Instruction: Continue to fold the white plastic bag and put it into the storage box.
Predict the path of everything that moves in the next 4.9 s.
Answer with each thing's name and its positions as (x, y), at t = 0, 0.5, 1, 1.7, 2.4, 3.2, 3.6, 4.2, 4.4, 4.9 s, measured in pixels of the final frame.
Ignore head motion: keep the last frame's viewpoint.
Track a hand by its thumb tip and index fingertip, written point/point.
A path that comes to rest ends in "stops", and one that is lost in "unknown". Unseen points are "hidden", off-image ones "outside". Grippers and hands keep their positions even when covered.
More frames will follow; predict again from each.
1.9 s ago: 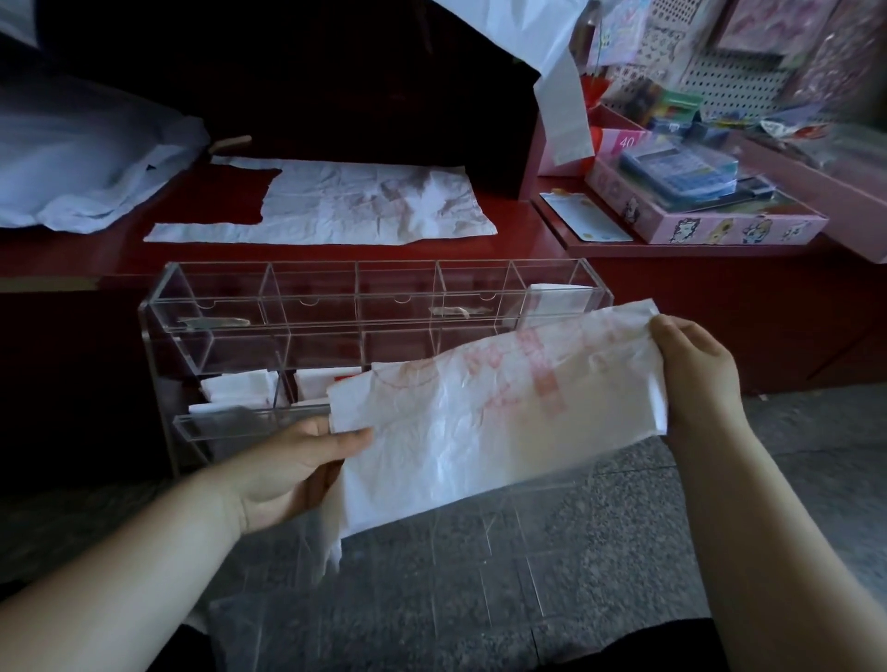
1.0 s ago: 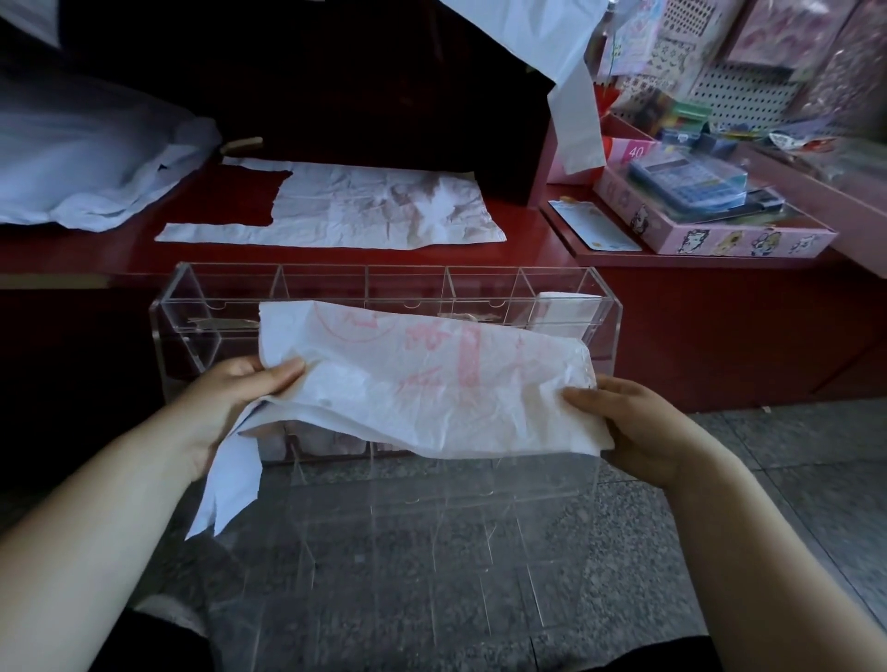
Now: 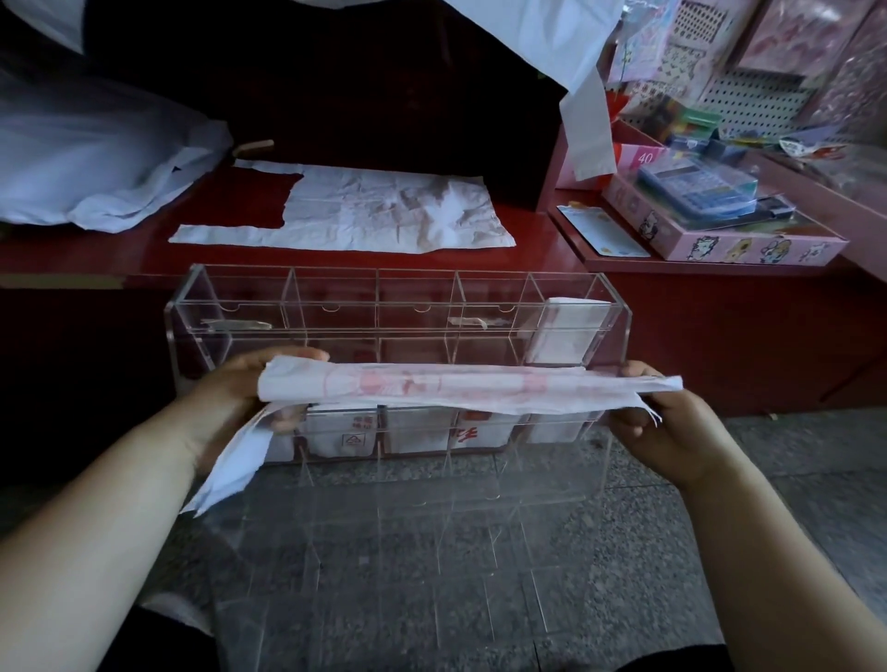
white plastic bag with faint red print: (457, 388) (467, 417) (468, 389) (366, 459) (424, 355) (364, 349) (379, 365) (375, 358) (382, 371) (375, 361)
left hand: (292, 368)/(321, 378) (363, 418)/(354, 390) (357, 439)/(348, 455) (380, 384)/(394, 409) (385, 476)/(412, 465) (385, 382)/(398, 375) (417, 453)/(413, 435) (416, 457)/(413, 438) (422, 476)/(425, 465) (419, 511)/(421, 471)
right hand: (643, 391)/(629, 385) (593, 385)/(598, 362) (613, 253)/(610, 262) (375, 207)/(393, 230) (511, 117)/(506, 133) (383, 524)/(389, 475) (389, 530)/(388, 554) (398, 498)/(413, 507) (413, 472)/(399, 484) (431, 446)/(385, 468)

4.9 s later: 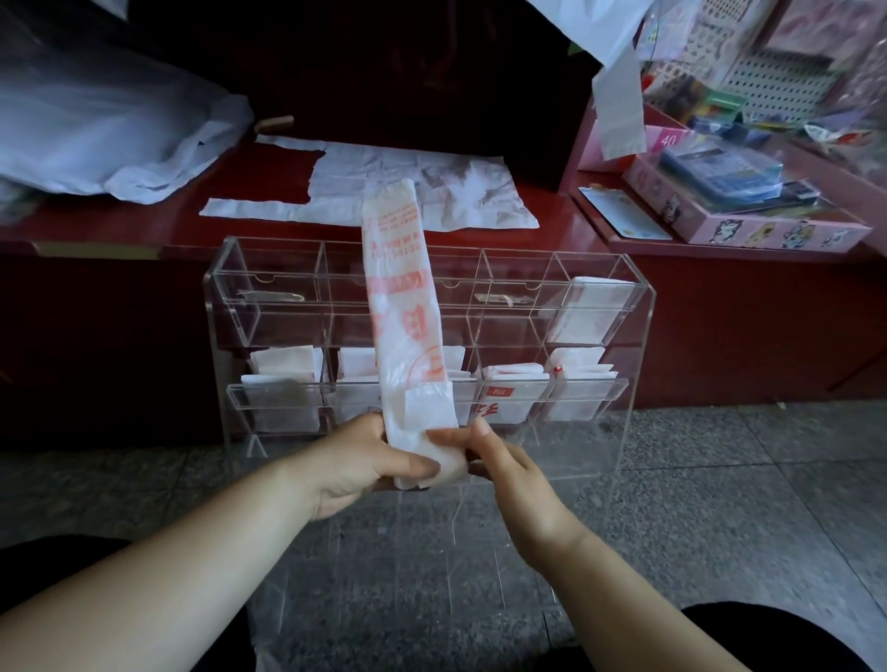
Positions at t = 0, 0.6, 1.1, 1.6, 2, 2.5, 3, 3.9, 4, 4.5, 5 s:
white plastic bag with faint red print: (410, 333) (423, 338) (404, 356) (427, 364) (446, 341) (445, 353) (470, 393) (462, 425) (437, 402) (416, 397) (423, 381)
left hand: (451, 476)/(452, 439) (432, 406)/(442, 415) (430, 400)/(435, 389) (433, 413)/(439, 410) (430, 373)/(454, 374) (438, 386)/(442, 386) (470, 416)/(471, 423) (472, 431)/(475, 440) (452, 404)/(456, 415) (415, 356)/(437, 368) (416, 365)/(439, 361)
right hand: (466, 413)/(420, 434) (431, 424)/(429, 440) (466, 424)/(443, 372) (430, 431)/(424, 410) (442, 401)/(453, 450) (445, 403)/(452, 406) (462, 395)/(444, 380) (524, 338)/(526, 316) (519, 362)/(532, 318) (423, 441)/(427, 416) (448, 414)/(439, 406)

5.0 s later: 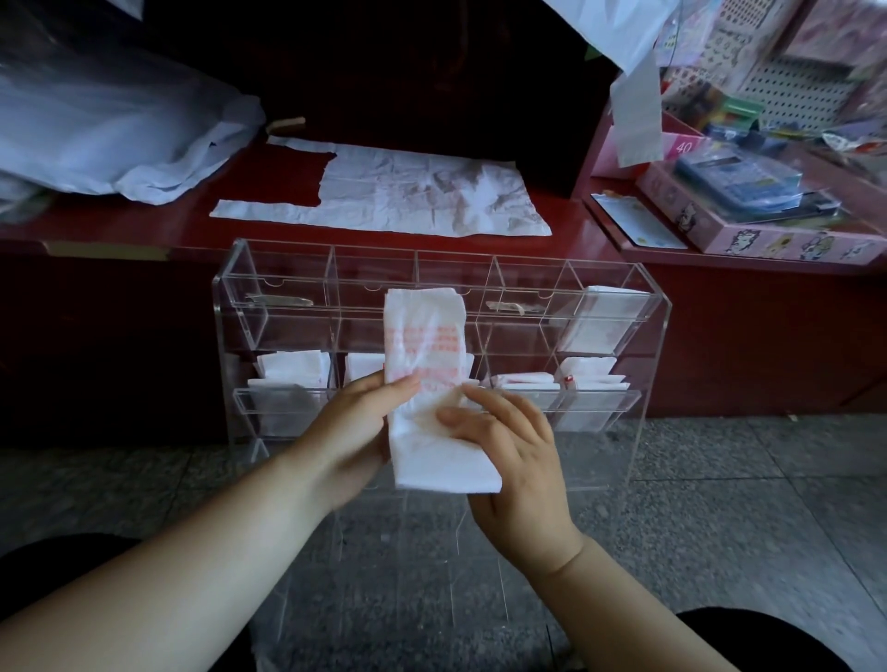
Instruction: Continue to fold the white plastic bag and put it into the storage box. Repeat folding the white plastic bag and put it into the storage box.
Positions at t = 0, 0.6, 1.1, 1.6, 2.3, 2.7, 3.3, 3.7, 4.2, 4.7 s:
white plastic bag with faint red print: (432, 392) (473, 395) (493, 442) (483, 406) (502, 360) (719, 222) (594, 261) (573, 290) stops
white plastic bag with bold red print: (416, 191) (416, 191) (416, 191) (416, 191) (416, 191) (416, 191) (416, 191) (416, 191) (416, 191) (396, 187)
left hand: (426, 375)/(450, 372) (470, 405)/(470, 404) (473, 444)/(460, 468) (449, 396)/(458, 414) (467, 351)/(442, 382) (513, 332)/(491, 305) (492, 333)/(464, 292) (480, 339)/(462, 281) (382, 275)/(356, 251) (357, 293)/(347, 269)
right hand: (458, 428)/(449, 418) (478, 392)/(495, 426) (494, 392)/(494, 393) (499, 388)/(496, 389) (524, 370)/(519, 373) (723, 263)/(712, 247) (609, 272)/(596, 262) (633, 258)/(614, 247) (478, 217)/(462, 206) (479, 194)/(485, 207)

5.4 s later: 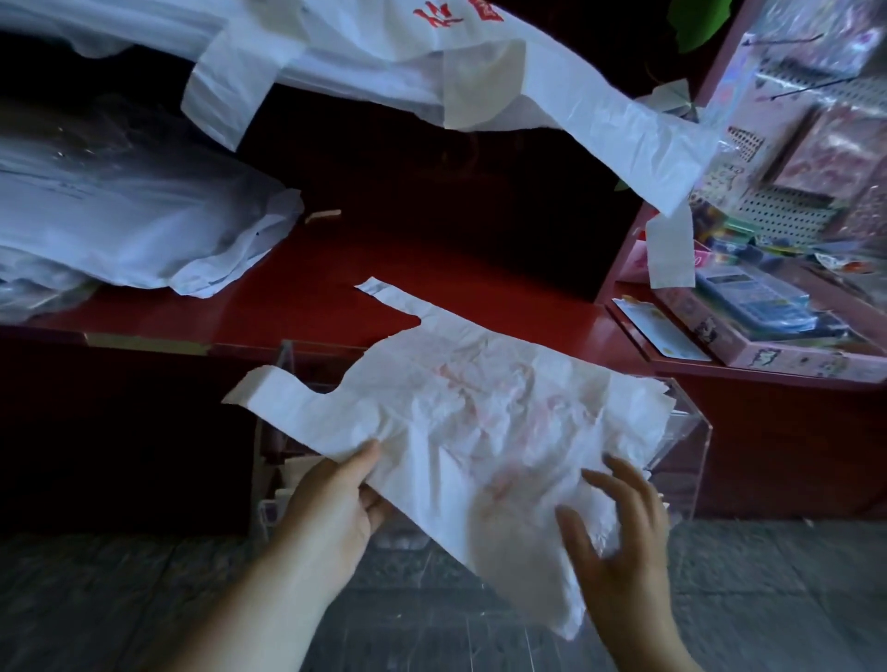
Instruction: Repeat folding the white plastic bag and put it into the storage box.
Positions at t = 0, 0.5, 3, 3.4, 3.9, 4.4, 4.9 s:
white plastic bag with bold red print: (485, 436) (507, 442) (585, 661) (525, 609) (504, 629) (490, 607) (485, 610)
left hand: (383, 437)/(394, 425) (327, 417)/(293, 411) outside/(586, 523) (534, 528)/(541, 538) (530, 522)/(546, 529) (543, 494)/(525, 507) (520, 498)/(543, 509)
right hand: (549, 492)/(566, 464) (610, 486)/(600, 488) (651, 569)/(639, 567) (689, 591)/(615, 522) (564, 552)/(573, 496) (648, 537)/(593, 582) (593, 491)/(602, 492)

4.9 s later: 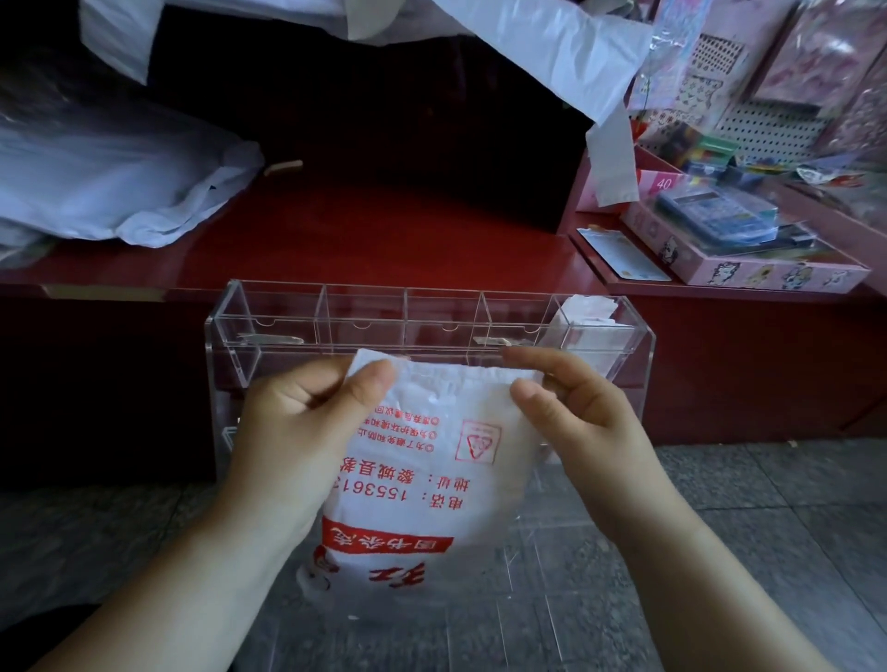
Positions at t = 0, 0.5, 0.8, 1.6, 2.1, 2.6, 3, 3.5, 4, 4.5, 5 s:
white plastic bag with bold red print: (416, 499) (451, 507) (470, 518) (507, 443) (476, 424) (444, 406) (447, 402) (462, 393) (461, 437) (494, 501) (446, 543)
left hand: (394, 370)/(412, 376) (453, 431)/(445, 463) (472, 444)/(429, 494) (409, 489)/(428, 457) (346, 404)/(354, 430) (314, 376)/(330, 405) (322, 390)/(329, 414) (311, 408)/(347, 387) (328, 460)/(317, 441) (445, 470)/(450, 377) (472, 446)/(487, 440)
right hand: (490, 376)/(494, 374) (503, 389)/(516, 359) (520, 376)/(524, 396) (652, 336)/(638, 363) (609, 364)/(592, 383) (566, 406)/(553, 403) (562, 412)/(552, 408) (659, 406)/(636, 395) (595, 406)/(618, 383) (542, 382)/(543, 391) (446, 420)/(447, 388)

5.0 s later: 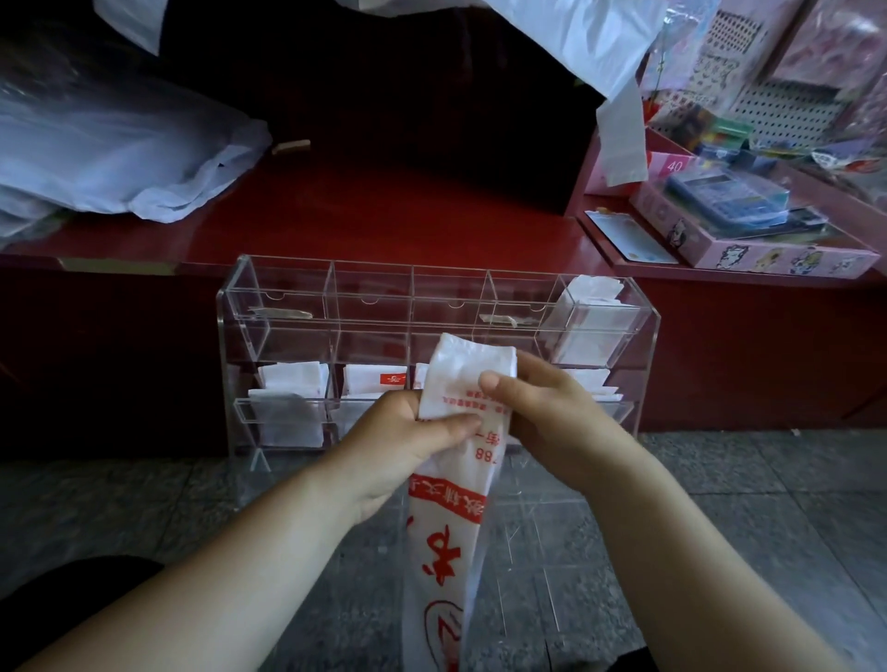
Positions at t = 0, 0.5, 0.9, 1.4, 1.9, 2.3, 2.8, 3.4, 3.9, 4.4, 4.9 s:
white plastic bag with bold red print: (450, 506) (478, 488) (514, 436) (514, 391) (463, 336) (402, 368) (411, 373) (421, 347) (420, 353) (436, 381) (418, 380)
left hand: (477, 416)/(491, 410) (494, 496)/(497, 484) (462, 498)/(458, 509) (436, 461)/(426, 474) (441, 466)/(449, 465) (409, 430)/(419, 429) (414, 415)/(432, 411) (430, 418)/(458, 428) (440, 450)/(458, 450) (452, 447)/(454, 442) (428, 429)/(436, 422)
right hand: (453, 389)/(453, 360) (526, 342)/(519, 360) (602, 333)/(597, 328) (516, 372)/(510, 367) (446, 347)/(440, 346) (429, 433)/(430, 430) (400, 534)/(409, 547) (453, 406)/(448, 453) (472, 393)/(464, 401) (450, 417)/(462, 442) (451, 448)/(426, 406)

